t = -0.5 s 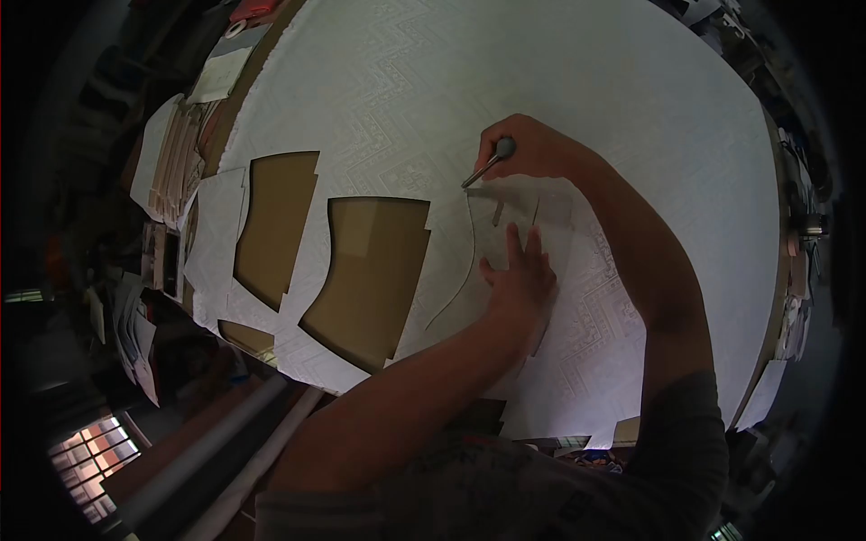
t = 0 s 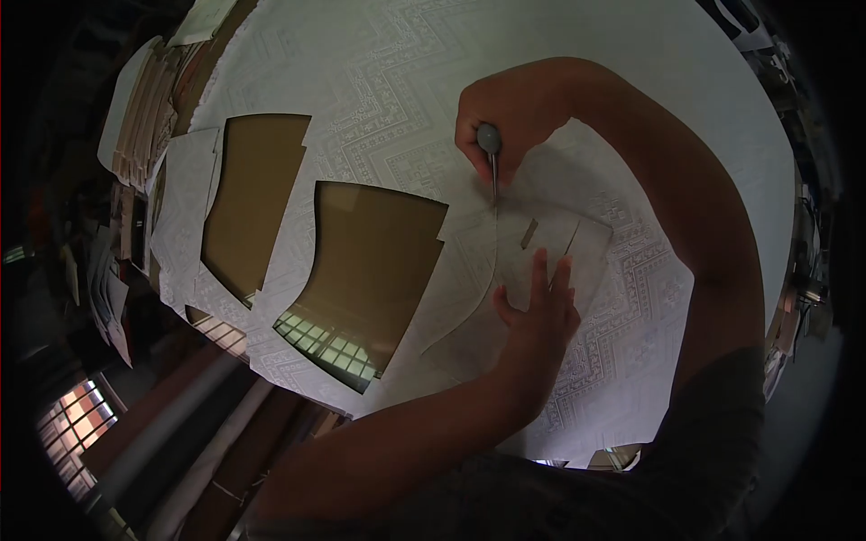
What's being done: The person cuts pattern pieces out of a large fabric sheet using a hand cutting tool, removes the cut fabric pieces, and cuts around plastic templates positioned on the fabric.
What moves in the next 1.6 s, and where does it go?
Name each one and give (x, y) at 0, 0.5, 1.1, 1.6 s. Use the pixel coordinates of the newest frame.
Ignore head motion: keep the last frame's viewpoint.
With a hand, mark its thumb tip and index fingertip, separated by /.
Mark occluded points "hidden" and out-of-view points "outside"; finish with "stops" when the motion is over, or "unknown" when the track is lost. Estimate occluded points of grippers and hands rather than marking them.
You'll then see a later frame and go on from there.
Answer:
metal hand cutting knife with grey handle: (492, 157) (490, 265) (472, 338) (609, 445)
left hand: (543, 324)/(561, 292) (547, 312)/(559, 286) (564, 296)/(562, 252) (516, 345)/(567, 283)
right hand: (510, 187)/(497, 179) (500, 288)/(488, 279) (446, 347)/(433, 338) (607, 448)/(611, 444)

